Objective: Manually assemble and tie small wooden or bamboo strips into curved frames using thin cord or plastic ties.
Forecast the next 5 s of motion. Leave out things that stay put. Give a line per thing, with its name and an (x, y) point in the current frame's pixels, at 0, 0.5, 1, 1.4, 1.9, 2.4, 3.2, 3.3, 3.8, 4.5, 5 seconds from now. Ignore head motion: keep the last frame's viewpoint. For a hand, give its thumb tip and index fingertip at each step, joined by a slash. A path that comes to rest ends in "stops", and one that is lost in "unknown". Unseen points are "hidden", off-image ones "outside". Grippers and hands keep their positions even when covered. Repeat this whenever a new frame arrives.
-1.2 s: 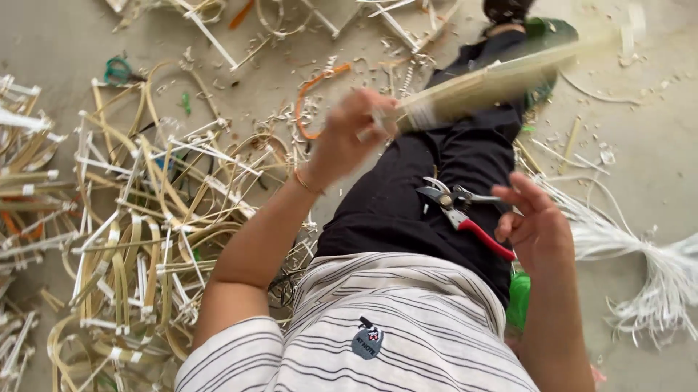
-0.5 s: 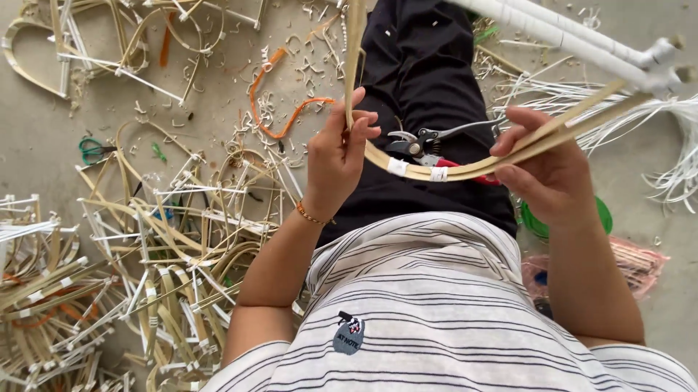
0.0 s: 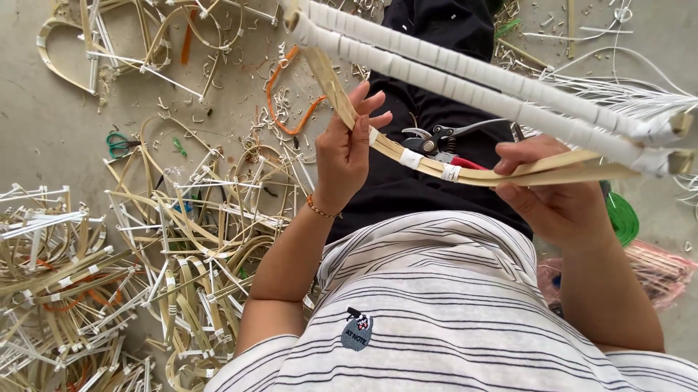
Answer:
curved bamboo frame with white-wrapped crossbars: (442, 170) (436, 175) (504, 160) (476, 146) (450, 47) (439, 56) (424, 73) (418, 68) (442, 96) (424, 130) (454, 142)
large scissors with teal handles: hidden hidden hidden (530, 173) (519, 183) (499, 195) (445, 183) (444, 176) (526, 150) hidden hidden
left hand: (364, 117)/(364, 86) (382, 124)/(390, 95) (502, 145)/(512, 89) (474, 156)/(483, 152) (442, 93)/(462, 85) (424, 82)/(454, 80) (418, 117)/(449, 108) (416, 117)/(445, 109) (429, 115)/(421, 86) (333, 56)/(331, 26) (443, 137)/(429, 145)
right hand: (502, 187)/(505, 154) (509, 184)/(516, 138) (583, 154)/(597, 108) (529, 184)/(543, 163) (522, 193)/(537, 186) (517, 189)/(472, 196) (462, 169)/(432, 203) (458, 166)/(436, 203) (512, 152)/(531, 150) (469, 128)/(464, 136) (482, 135)/(477, 141)

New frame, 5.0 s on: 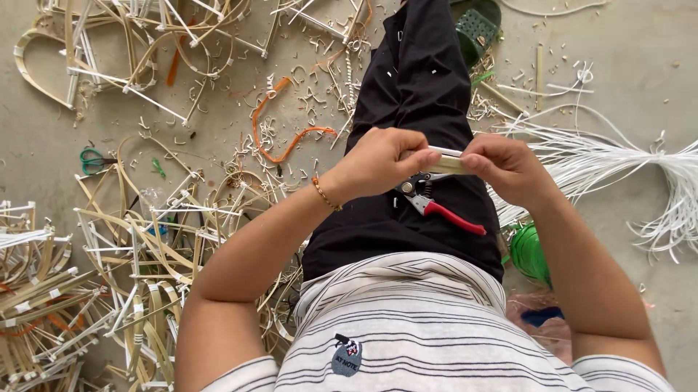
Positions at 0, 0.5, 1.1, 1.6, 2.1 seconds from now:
curved bamboo frame with white-wrapped crossbars: (445, 162) (441, 163) (437, 151) (466, 165) (445, 171)
left hand: (434, 157)/(422, 164) (428, 149)/(412, 162) (427, 141)/(414, 151) (432, 148)/(416, 155) (411, 145)/(399, 161)
right hand: (471, 157)/(466, 163) (461, 157)/(457, 166) (458, 165)/(454, 153) (508, 176)/(508, 175) (499, 157)/(498, 151)

